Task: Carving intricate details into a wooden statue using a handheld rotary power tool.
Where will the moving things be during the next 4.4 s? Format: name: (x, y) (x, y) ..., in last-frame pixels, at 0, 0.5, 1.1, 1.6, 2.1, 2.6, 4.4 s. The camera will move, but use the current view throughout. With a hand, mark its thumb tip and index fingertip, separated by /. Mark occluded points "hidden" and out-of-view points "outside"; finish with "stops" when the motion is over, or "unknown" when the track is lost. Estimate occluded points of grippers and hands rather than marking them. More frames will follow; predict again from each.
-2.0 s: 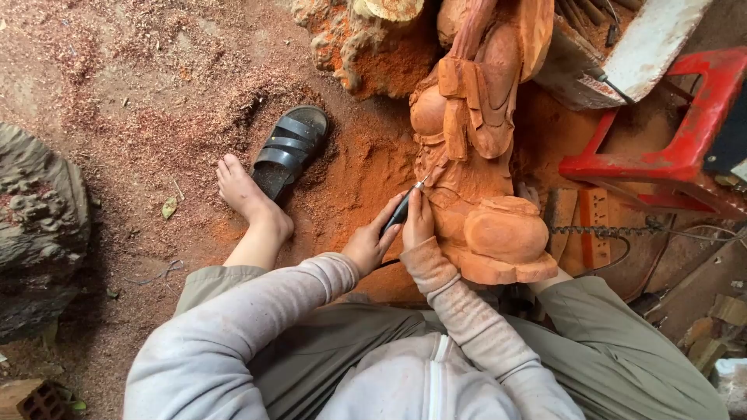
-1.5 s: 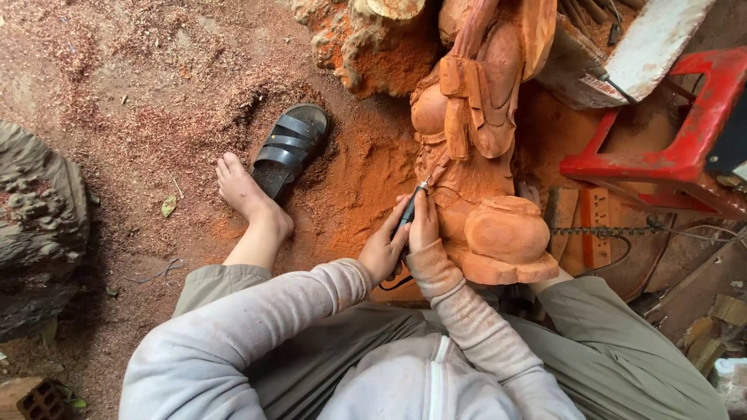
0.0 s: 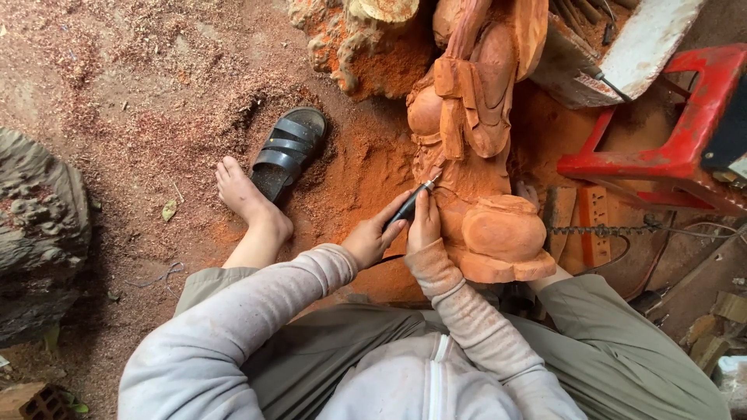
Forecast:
black rotary carving tool: (407, 207) (405, 205) (389, 254) (403, 276) (352, 278) (329, 213) (441, 272)
small metal carving bit: (435, 177) (436, 176) (408, 215) (427, 235) hidden hidden (465, 182)
left hand: (404, 221)/(410, 192) (405, 220)/(411, 189) (402, 274)/(383, 224) (411, 307)/(410, 273) (367, 304)/(361, 269) (351, 241)/(348, 207) (470, 289)/(454, 257)
right hand: (423, 195)/(418, 192) (425, 193)/(415, 191) (394, 238)/(385, 242) (520, 311)/(502, 295) outside (739, 185)/(741, 187) (702, 90)/(677, 74)

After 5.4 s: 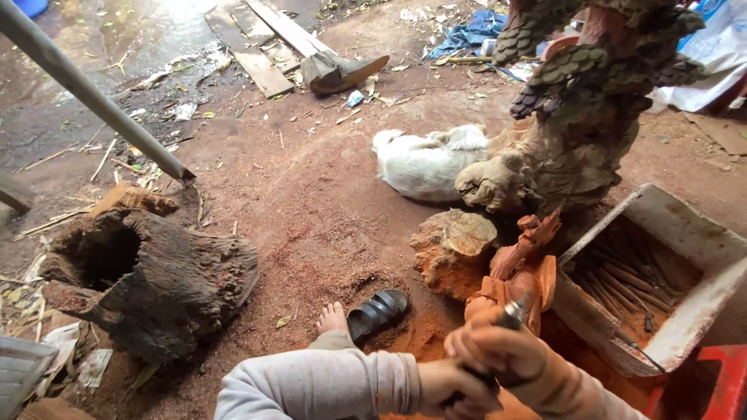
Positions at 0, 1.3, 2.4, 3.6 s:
black rotary carving tool: (484, 356) (441, 327) (416, 354) (447, 359)
left hand: (494, 402)/(465, 397) (435, 362)/(421, 365) (411, 397)/(401, 388) (446, 398)/(437, 387)
right hand: (477, 337)/(501, 357) (538, 282)/(593, 260) outside (534, 326)/(535, 313)

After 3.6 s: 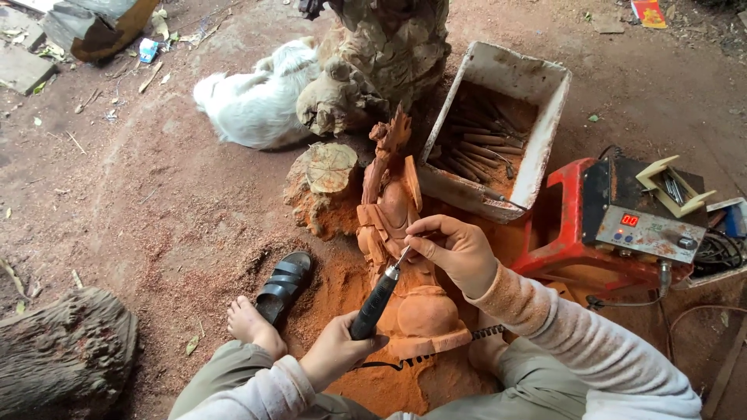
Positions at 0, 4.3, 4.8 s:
black rotary carving tool: (371, 309) (274, 288) (286, 289)
left hand: (384, 343)/(373, 338) (307, 305)/(308, 312) (319, 298)/(316, 307)
right hand: (414, 246)/(411, 233) (667, 214)/(680, 213) (481, 269)/(480, 268)

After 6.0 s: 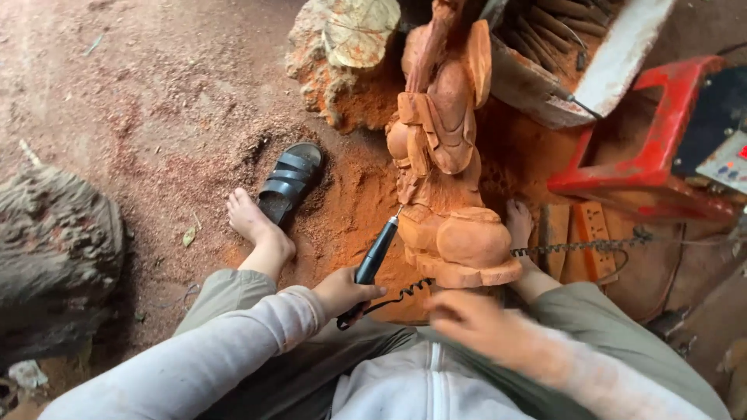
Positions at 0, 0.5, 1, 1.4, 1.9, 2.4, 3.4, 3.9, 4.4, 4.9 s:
black rotary carving tool: (370, 267) (374, 235) (384, 220) (387, 220) (381, 223) (386, 222) (400, 207) (401, 206) (391, 215) (384, 234)
thin pointed metal carving bit: (399, 210) (408, 209) (422, 194) (422, 192) (413, 193) (419, 194) (428, 181) (429, 180) (423, 187) (416, 208)
left hand: (382, 294)/(370, 295) (375, 245)/(365, 260) (383, 227)/(372, 240) (389, 226)/(377, 243) (381, 228)/(370, 248) (385, 225)/(374, 244) (397, 211)/(393, 222) (400, 213)/(395, 222) (392, 220)/(383, 237) (383, 240)/(372, 258)
right hand: (438, 318)/(431, 303) (399, 215)/(374, 225) (409, 201)/(389, 204) (412, 201)/(391, 206) (401, 203)/(383, 205) (409, 204)/(389, 207) (420, 198)/(401, 200) (421, 197)/(401, 200) (409, 204)/(392, 210) (401, 222)/(386, 229)

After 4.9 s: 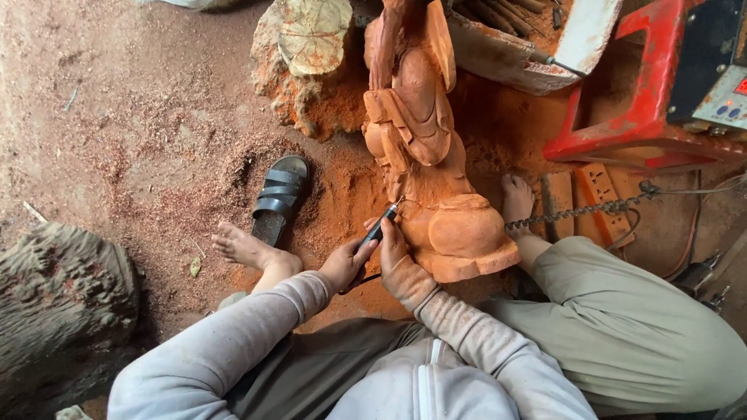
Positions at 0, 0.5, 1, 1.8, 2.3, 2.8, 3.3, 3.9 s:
left hand: (374, 240)/(367, 260) (378, 241)/(374, 253) (382, 240)/(381, 250) (385, 242)/(382, 255) (385, 239)/(382, 254) stops

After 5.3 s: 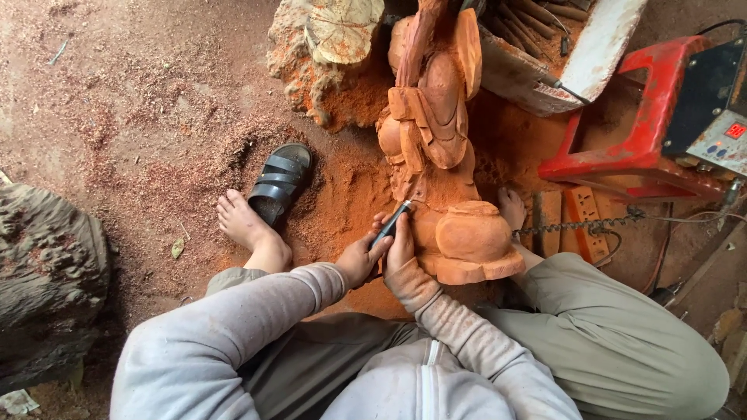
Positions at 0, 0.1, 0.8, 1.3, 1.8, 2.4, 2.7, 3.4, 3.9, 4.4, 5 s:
left hand: (389, 233)/(381, 251) (390, 233)/(383, 250) (383, 233)/(373, 240) (384, 226)/(377, 231) (380, 230)/(371, 241) (381, 234)/(374, 244) (381, 236)/(376, 239) (384, 237)/(380, 242) (386, 235)/(380, 250) (383, 234)/(377, 253) (383, 236)/(374, 255)
right hand: (407, 214)/(387, 223) (410, 214)/(389, 222) (409, 215)/(386, 219) (406, 203)/(385, 207) (403, 212)/(385, 213) (404, 215)/(385, 218) stops

